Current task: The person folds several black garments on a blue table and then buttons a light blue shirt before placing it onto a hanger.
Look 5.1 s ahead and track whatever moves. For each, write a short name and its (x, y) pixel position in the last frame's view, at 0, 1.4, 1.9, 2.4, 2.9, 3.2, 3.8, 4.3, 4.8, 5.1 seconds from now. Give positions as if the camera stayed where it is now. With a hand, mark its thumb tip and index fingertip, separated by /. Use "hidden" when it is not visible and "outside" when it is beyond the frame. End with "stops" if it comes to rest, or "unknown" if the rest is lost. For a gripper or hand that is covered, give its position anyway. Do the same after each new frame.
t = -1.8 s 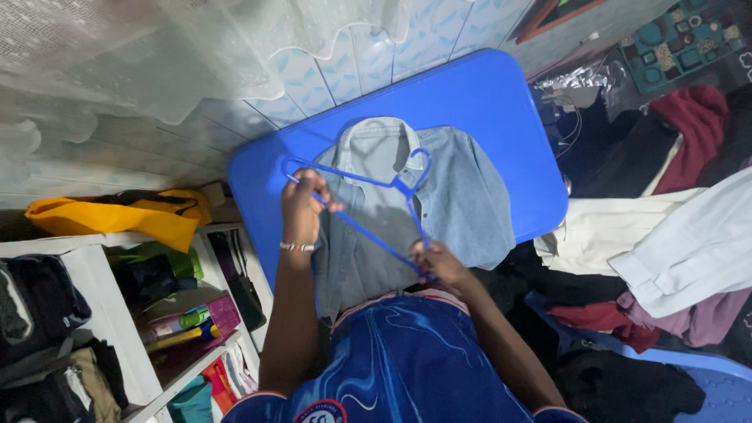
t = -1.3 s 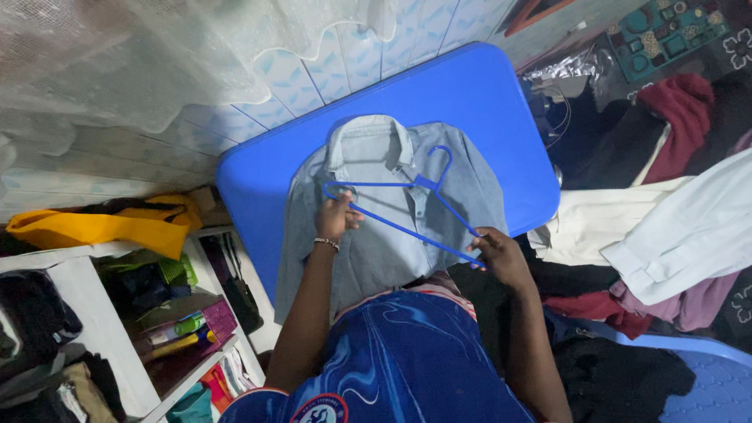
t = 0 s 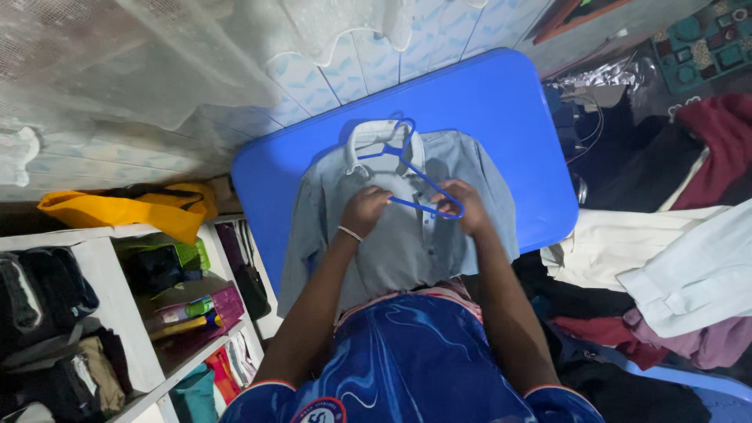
light blue denim shirt: (399, 226) (405, 218) (393, 219) (378, 224) (399, 229) (404, 216) (396, 214) stops
blue plastic hanger: (394, 167) (382, 157) (379, 137) stops
left hand: (388, 201)/(391, 195) (382, 194)/(384, 189) (375, 196)/(373, 188) (362, 199)/(357, 193) (384, 176)/(384, 173) (388, 174)/(390, 173) (384, 177)/(384, 172) stops
right hand: (438, 193)/(435, 192) (433, 174)/(436, 169) (418, 199)/(418, 187) (402, 201)/(403, 189) (396, 171)/(396, 171) (396, 170)/(392, 169) (391, 178)/(389, 173) (393, 178)/(392, 176) (394, 182)/(392, 179) (393, 185)/(388, 180)

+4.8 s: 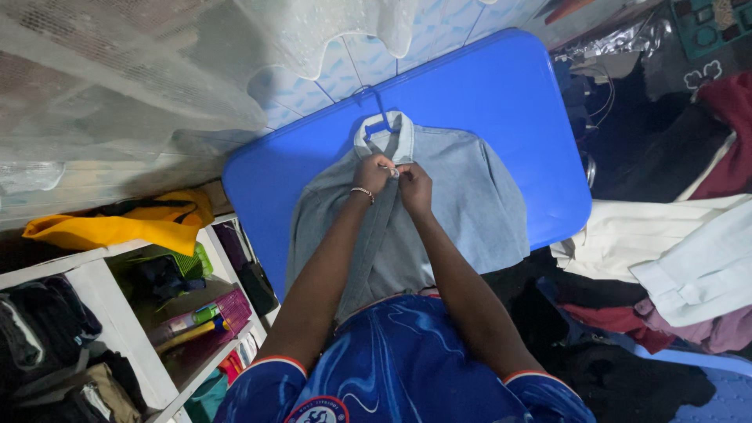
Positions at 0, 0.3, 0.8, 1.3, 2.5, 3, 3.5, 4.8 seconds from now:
left hand: (393, 171)/(391, 166) (392, 174)/(385, 166) (396, 176)/(388, 167) (398, 179)/(391, 170) (390, 172)/(390, 168) (384, 167)/(385, 160) (386, 204)/(380, 197) (385, 196)/(385, 190)
right hand: (401, 174)/(398, 171) (400, 178)/(395, 173) (396, 180)/(397, 173) (399, 180)/(400, 171) (397, 181)/(401, 175) (403, 189)/(405, 183) (410, 194)/(410, 186) (392, 191)/(390, 187)

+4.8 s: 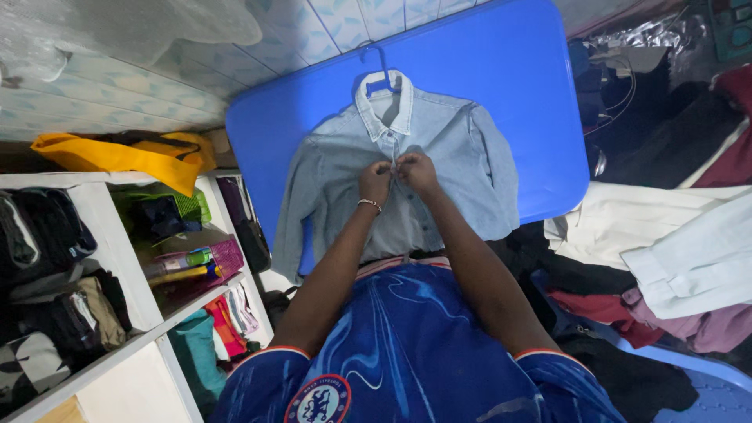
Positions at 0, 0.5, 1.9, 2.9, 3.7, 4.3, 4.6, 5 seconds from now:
light blue denim shirt: (397, 184) (398, 190) (405, 198) (411, 187) stops
left hand: (391, 170)/(392, 165) (392, 173)/(396, 172) (398, 173)/(398, 175) (409, 203)/(407, 200) (407, 200)/(403, 198) stops
right hand: (398, 166)/(397, 162) (396, 171)/(391, 168) (405, 177)/(409, 171) (414, 201)/(419, 199) (413, 199)/(411, 197) (413, 195)/(416, 194) stops

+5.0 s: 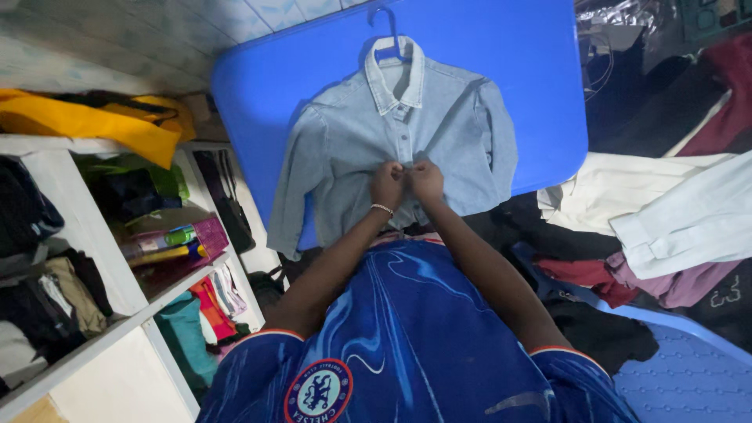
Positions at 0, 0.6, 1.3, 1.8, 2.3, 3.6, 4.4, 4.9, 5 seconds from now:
light blue denim shirt: (399, 152) (404, 152) (397, 140) (408, 136) (408, 136) (408, 136) (415, 127) (401, 131) (395, 131)
left hand: (402, 171)/(398, 165) (407, 171)/(401, 167) (384, 196)/(380, 192) (372, 130)/(360, 103) (386, 104)/(364, 72) (418, 97)/(418, 74) (409, 174)/(407, 171) (417, 175)/(416, 175) (417, 174)/(417, 174)
right hand: (407, 169)/(414, 169) (409, 178)/(411, 173) (405, 197)/(407, 193) (444, 125)/(455, 100) (463, 79)/(483, 54) (461, 83)/(477, 54) (434, 176)/(441, 168) (419, 177)/(421, 170) (417, 177)/(422, 173)

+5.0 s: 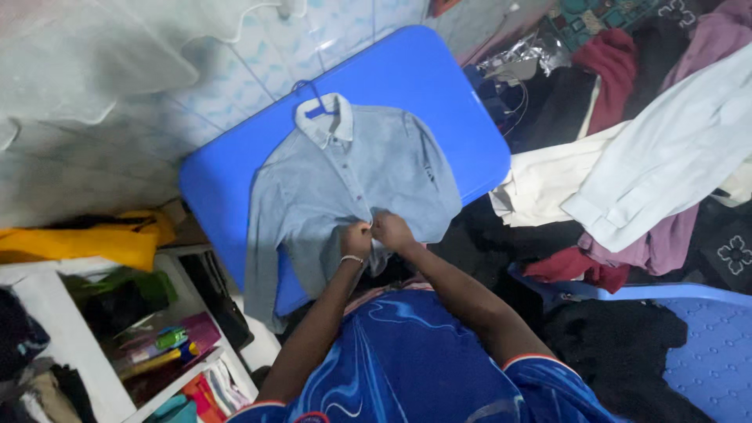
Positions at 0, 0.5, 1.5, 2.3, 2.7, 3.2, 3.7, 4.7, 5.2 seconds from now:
light blue denim shirt: (353, 190) (348, 197) (352, 201) (354, 198) (356, 197) (354, 194) (350, 193) (370, 185) (371, 172)
blue plastic hanger: (320, 110) (320, 110) (320, 110) (320, 110) (320, 110) (320, 110) (320, 110) (336, 90) (322, 75)
left hand: (371, 227)/(372, 226) (367, 228)/(366, 225) (373, 234)/(372, 233) (374, 230)/(372, 232) (376, 228)/(374, 229) (372, 223)/(378, 225) (367, 227)/(370, 226) (296, 156)/(278, 137) (262, 124)/(261, 116)
right hand: (373, 229)/(377, 225) (364, 228)/(374, 222) (363, 233)/(377, 226) (369, 225)/(378, 224) (369, 221)/(380, 223) (371, 221)/(375, 218) (375, 224)/(378, 220) (410, 112)/(412, 90) (400, 63)/(403, 49)

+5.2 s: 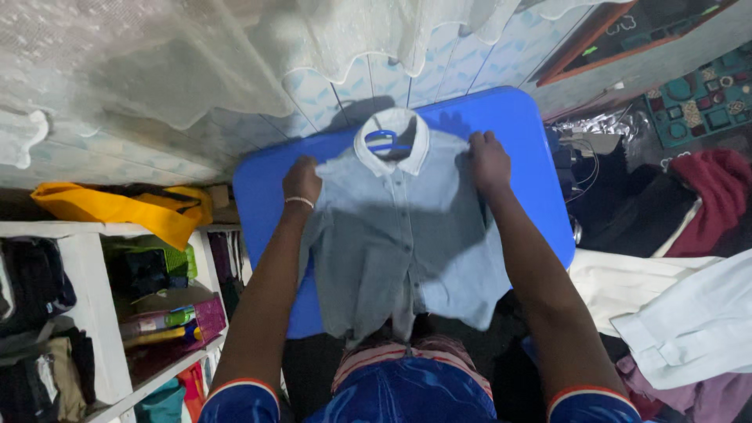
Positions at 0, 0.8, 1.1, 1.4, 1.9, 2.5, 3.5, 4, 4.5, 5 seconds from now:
light blue denim shirt: (403, 229) (396, 244) (402, 248) (397, 239) (393, 249) (394, 243) (394, 255) (389, 258) (390, 254) (393, 251)
left hand: (312, 172)/(314, 164) (385, 310)/(378, 293) (377, 321)/(369, 305) (366, 322)/(360, 312) (390, 333)/(393, 324) (394, 305)/(396, 299) (395, 282)/(395, 281) (395, 282)/(396, 279) (398, 281)/(402, 286) (396, 280)/(398, 280)
right hand: (468, 156)/(474, 144) (425, 324)/(428, 316) (413, 337)/(427, 328) (411, 331)/(419, 321) (403, 330)/(415, 324) (412, 310)/(416, 306) (396, 283)/(397, 276) (390, 281)/(399, 281) (396, 275)/(400, 276) (393, 275)/(403, 274)

